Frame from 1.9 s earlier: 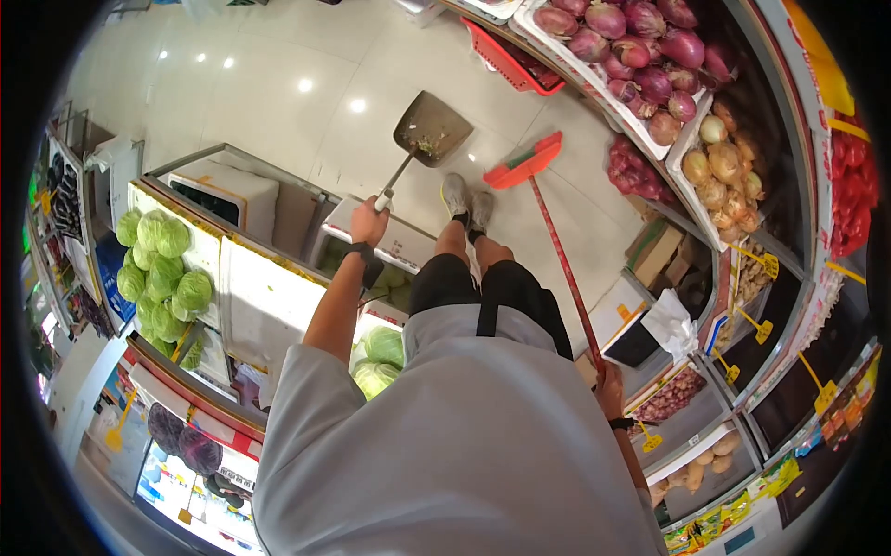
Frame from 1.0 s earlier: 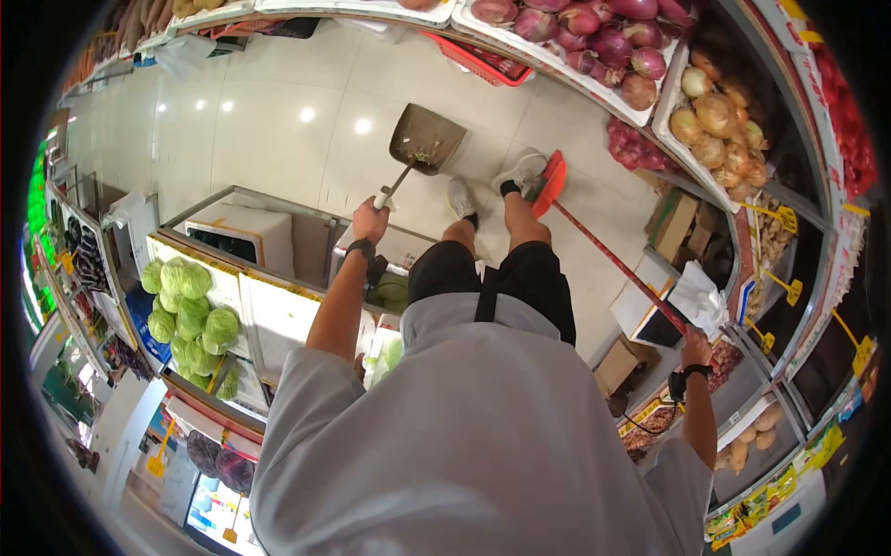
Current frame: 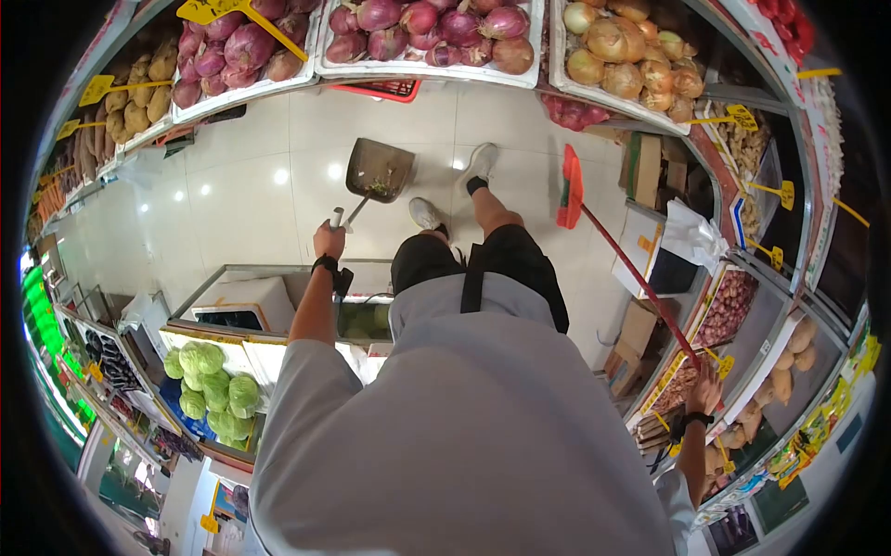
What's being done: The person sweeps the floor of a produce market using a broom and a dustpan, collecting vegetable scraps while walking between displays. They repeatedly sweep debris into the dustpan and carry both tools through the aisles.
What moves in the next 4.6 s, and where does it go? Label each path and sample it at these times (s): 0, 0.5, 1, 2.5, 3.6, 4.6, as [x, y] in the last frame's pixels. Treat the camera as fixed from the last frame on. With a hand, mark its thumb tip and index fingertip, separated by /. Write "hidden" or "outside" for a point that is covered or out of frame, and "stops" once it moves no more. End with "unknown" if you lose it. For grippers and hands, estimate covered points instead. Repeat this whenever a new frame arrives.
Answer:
long-handled brown dustpan: [379, 171] [403, 178] [453, 173] [456, 161] [421, 166] [417, 172]
red broom: [624, 259] [606, 277] [610, 267] [585, 268] [564, 269] [567, 276]
left hand: [341, 227]/[336, 224] [362, 228]/[359, 220] [435, 211]/[432, 200] [473, 203]/[477, 196] [441, 206]/[443, 200] [377, 214]/[375, 209]
right hand: [701, 379]/[706, 358] [663, 354]/[662, 350] [669, 318]/[668, 317] [628, 330]/[628, 325] [613, 343]/[615, 334] [615, 352]/[616, 345]

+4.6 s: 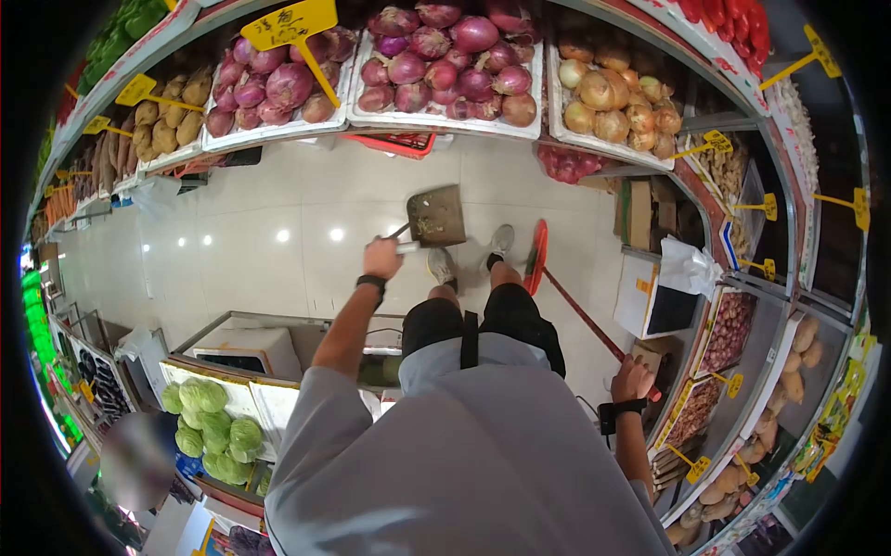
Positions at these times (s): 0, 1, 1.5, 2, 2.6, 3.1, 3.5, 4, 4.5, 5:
long-handled brown dustpan: [436, 217] [375, 261] [323, 330] [252, 367] [178, 340] [132, 301] [113, 300] [102, 303] [87, 295] [81, 288]
red broom: [576, 307] [530, 280] [516, 235] [385, 250] [273, 237] [174, 246] [118, 277] [97, 274] [107, 243] [102, 253]
left hand: [398, 256]/[396, 251] [394, 332]/[390, 331] [356, 382]/[360, 384] [292, 408]/[297, 406] [202, 390]/[208, 393] [143, 366]/[145, 372] [119, 353]/[121, 357] [110, 347]/[113, 352] [90, 341]/[91, 345] [81, 328]/[83, 331]
right hand: [629, 371]/[629, 365] [609, 308]/[609, 311] [548, 253]/[547, 255] [404, 259]/[406, 266] [283, 272]/[285, 278] [173, 292]/[181, 295] [123, 297]/[123, 301] [100, 287]/[100, 289] [106, 265]/[113, 258] [102, 289]/[109, 275]

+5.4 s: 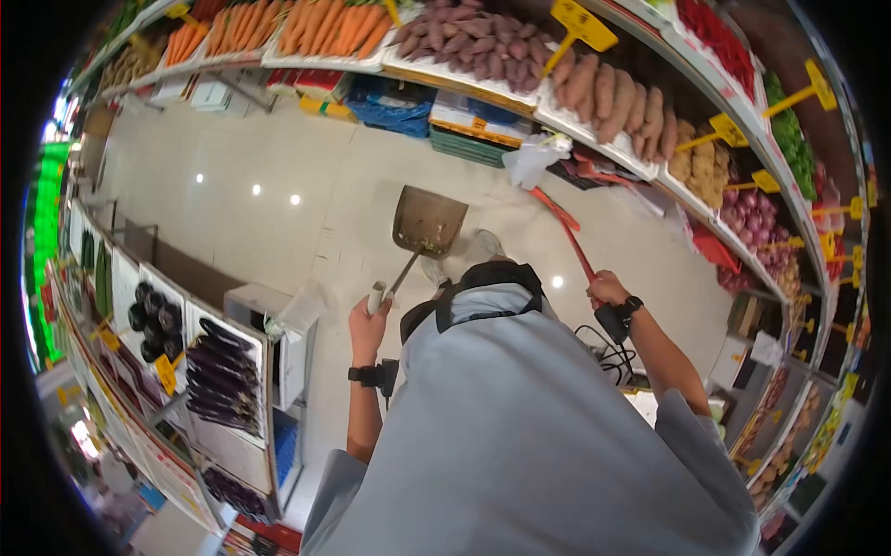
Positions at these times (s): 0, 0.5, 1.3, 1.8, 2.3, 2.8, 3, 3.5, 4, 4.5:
long-handled brown dustpan: [427, 224] [386, 248] [378, 250] [419, 210] [431, 207] [428, 206] [426, 209] [387, 247] [370, 299] [384, 299]
red broom: [575, 246] [538, 241] [543, 253] [520, 235] [472, 226] [437, 226] [441, 237] [388, 241] [311, 214] [330, 277]
left hand: [387, 301]/[383, 306] [357, 337]/[354, 338] [357, 296]/[352, 296] [396, 233]/[398, 227] [436, 206]/[442, 201] [424, 214]/[426, 209] [394, 238]/[396, 235] [370, 306]/[367, 304] [360, 327]/[359, 332] [358, 329]/[359, 331]
right hand: [587, 286]/[588, 285] [554, 283]/[559, 277] [564, 288]/[565, 287] [532, 255]/[534, 260] [475, 272]/[480, 268] [489, 278]/[487, 272] [489, 284]/[491, 276] [434, 260]/[440, 254] [348, 221]/[345, 209] [376, 273]/[358, 260]

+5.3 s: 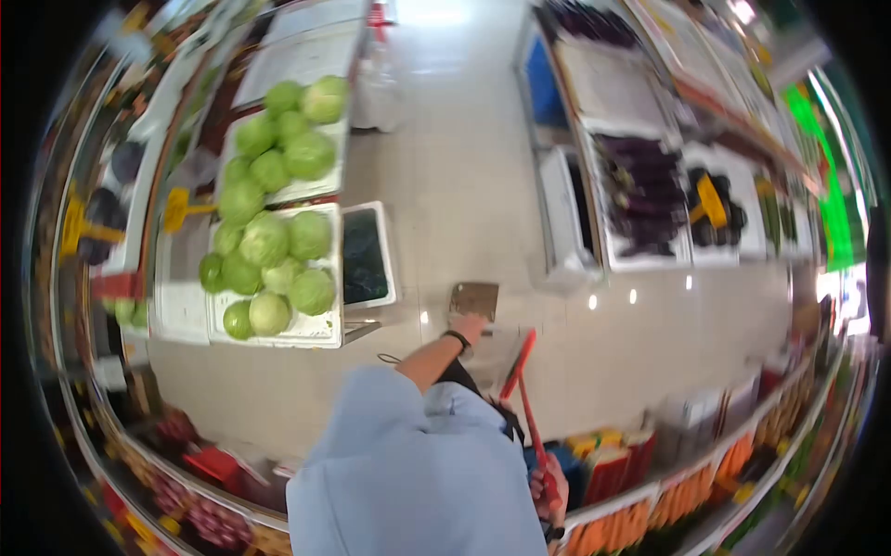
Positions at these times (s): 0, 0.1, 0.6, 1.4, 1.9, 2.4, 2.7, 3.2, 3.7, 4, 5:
long-handled brown dustpan: [473, 302] [469, 300] [470, 308] [470, 308] [470, 308] [470, 308] [470, 308] [470, 308] [470, 308] [483, 342] [524, 355]
red broom: [526, 403] [527, 412] [558, 437] [570, 440] [527, 437] [517, 420] [522, 408] [462, 412] [507, 441] [532, 474] [650, 475]
left hand: [476, 330]/[482, 324] [483, 330]/[491, 319] [448, 404]/[446, 393] outside outside [337, 453]/[339, 455] [320, 443]/[323, 445] [321, 410]/[324, 412] [385, 376]/[388, 371] [464, 334]/[473, 314] [467, 346]/[460, 342]
right hand: [551, 463]/[546, 453] [563, 452]/[551, 452] [601, 452]/[591, 448] [589, 458]/[586, 449] [556, 449]/[556, 452] [550, 443]/[550, 442] [518, 435]/[522, 434] [472, 453]/[475, 453] [505, 507]/[510, 494] [510, 518]/[512, 514] [631, 497]/[629, 489]

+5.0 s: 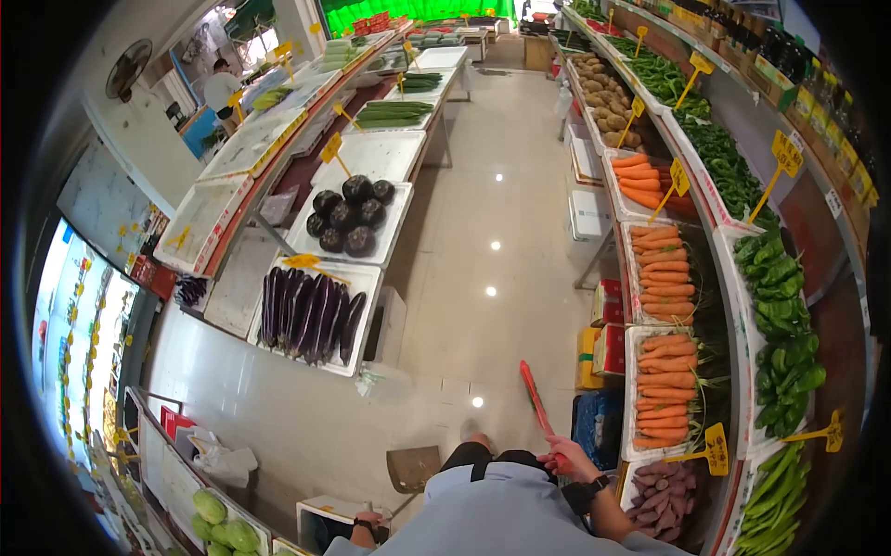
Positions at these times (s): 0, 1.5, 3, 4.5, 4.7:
long-handled brown dustpan: [414, 468] [474, 270] [492, 92] [495, 29] [492, 28]
red broom: [540, 414] [561, 142] [537, 57] [520, 30] [517, 26]
left hand: [379, 516]/[377, 517] [456, 317]/[450, 324] [474, 97]/[474, 99] [487, 29]/[488, 34] [487, 28]/[487, 33]
right hand: [552, 449]/[545, 443] [574, 155]/[565, 160] [543, 59]/[540, 62] [525, 30]/[524, 32] [523, 25]/[522, 27]

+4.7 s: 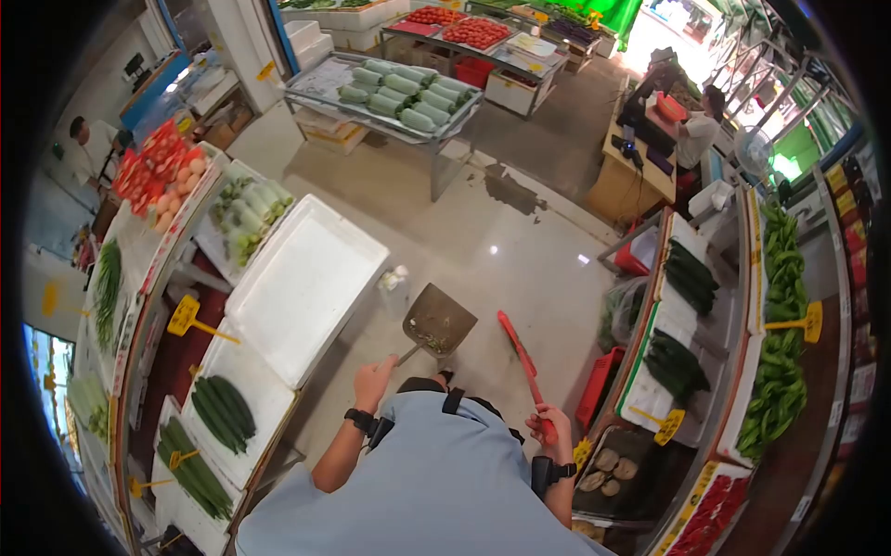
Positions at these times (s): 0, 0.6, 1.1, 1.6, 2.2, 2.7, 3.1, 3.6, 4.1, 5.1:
long-handled brown dustpan: [439, 321] [496, 197] [521, 129] [531, 79] [540, 41] [511, 19] [490, 10] [466, 10] [421, 4] outside
red broom: [532, 381] [578, 229] [582, 148] [574, 92] [578, 55] [547, 30] [522, 25] [488, 15] [439, 2] outside
left hand: [394, 358]/[388, 375] [458, 224]/[455, 247] [494, 155]/[495, 171] [515, 88]/[510, 102] [527, 45]/[529, 52] [508, 25]/[513, 33] [489, 17]/[494, 23] [467, 16]/[472, 20] [422, 8]/[427, 10] outside/[364, 0]
right hand: [542, 414]/[539, 407] [594, 246]/[588, 248] [601, 159]/[596, 164] [597, 101]/[595, 105] [588, 59]/[587, 62] [564, 32]/[562, 34] [536, 25]/[534, 28] [501, 17]/[498, 19] [453, 1]/[450, 3] outside

